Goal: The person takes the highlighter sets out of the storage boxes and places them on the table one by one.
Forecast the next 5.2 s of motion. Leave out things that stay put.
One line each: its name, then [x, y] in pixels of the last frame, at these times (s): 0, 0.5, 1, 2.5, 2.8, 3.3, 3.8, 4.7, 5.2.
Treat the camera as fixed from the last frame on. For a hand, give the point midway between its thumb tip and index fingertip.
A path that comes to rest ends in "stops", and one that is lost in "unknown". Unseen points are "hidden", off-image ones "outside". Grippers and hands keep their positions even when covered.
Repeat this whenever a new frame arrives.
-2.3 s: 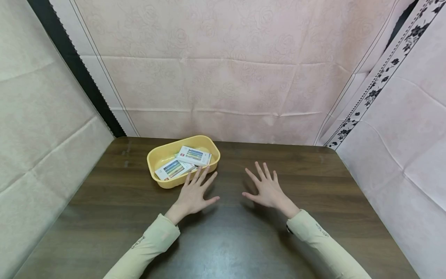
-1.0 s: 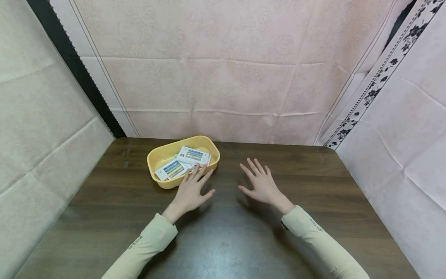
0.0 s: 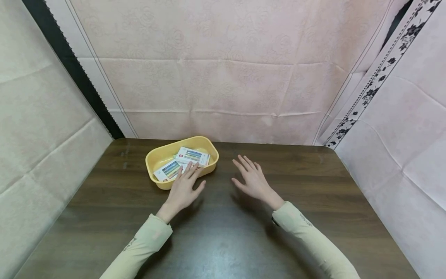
left hand: [203, 174] [194, 171] [185, 169] [167, 165] [164, 164] [162, 161] stops
right hand: [231, 169] [226, 166] [222, 164] [209, 159] [207, 159] [203, 158] [198, 158] [198, 153] [195, 153]

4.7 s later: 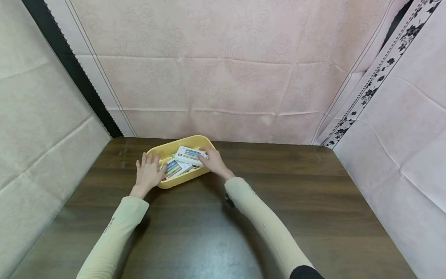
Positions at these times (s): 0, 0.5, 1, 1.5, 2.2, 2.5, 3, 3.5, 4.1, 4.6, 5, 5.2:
right hand: [197, 152] [195, 152] [195, 150] [199, 147] [203, 145] [203, 145] [201, 143] [200, 144] stops

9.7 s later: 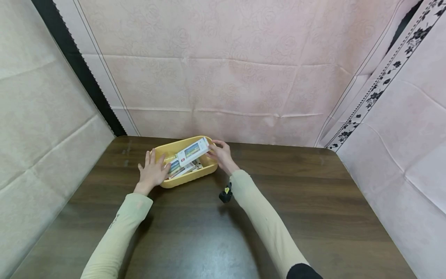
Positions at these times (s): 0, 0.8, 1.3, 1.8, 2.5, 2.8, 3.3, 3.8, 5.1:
white highlighter set box: [193, 152] [196, 153] [198, 152] [201, 154] [205, 158] [207, 160] [209, 165] [213, 172] [219, 186]
right hand: [209, 144] [213, 143] [216, 141] [217, 141] [221, 141] [222, 143] [224, 146] [224, 152] [227, 163]

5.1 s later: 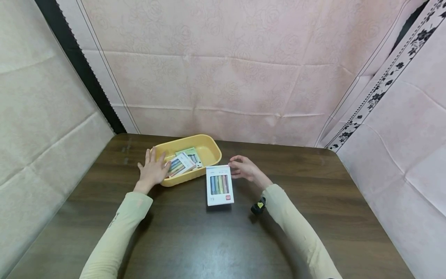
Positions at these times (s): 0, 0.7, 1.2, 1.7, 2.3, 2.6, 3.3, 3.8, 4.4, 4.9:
white highlighter set box: [220, 185] [224, 191] stops
right hand: [228, 162] [231, 168] [233, 170] [233, 170] [234, 172] [234, 171] [234, 168] [235, 168] [235, 166] [232, 162]

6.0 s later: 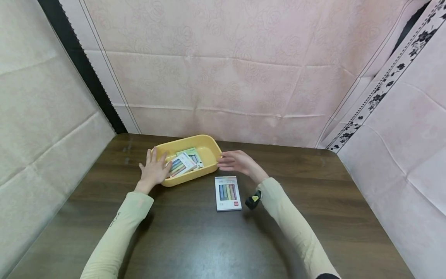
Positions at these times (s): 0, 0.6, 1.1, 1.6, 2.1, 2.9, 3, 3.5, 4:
right hand: [220, 154] [214, 152] [210, 151] [205, 151] [201, 149] [196, 151] stops

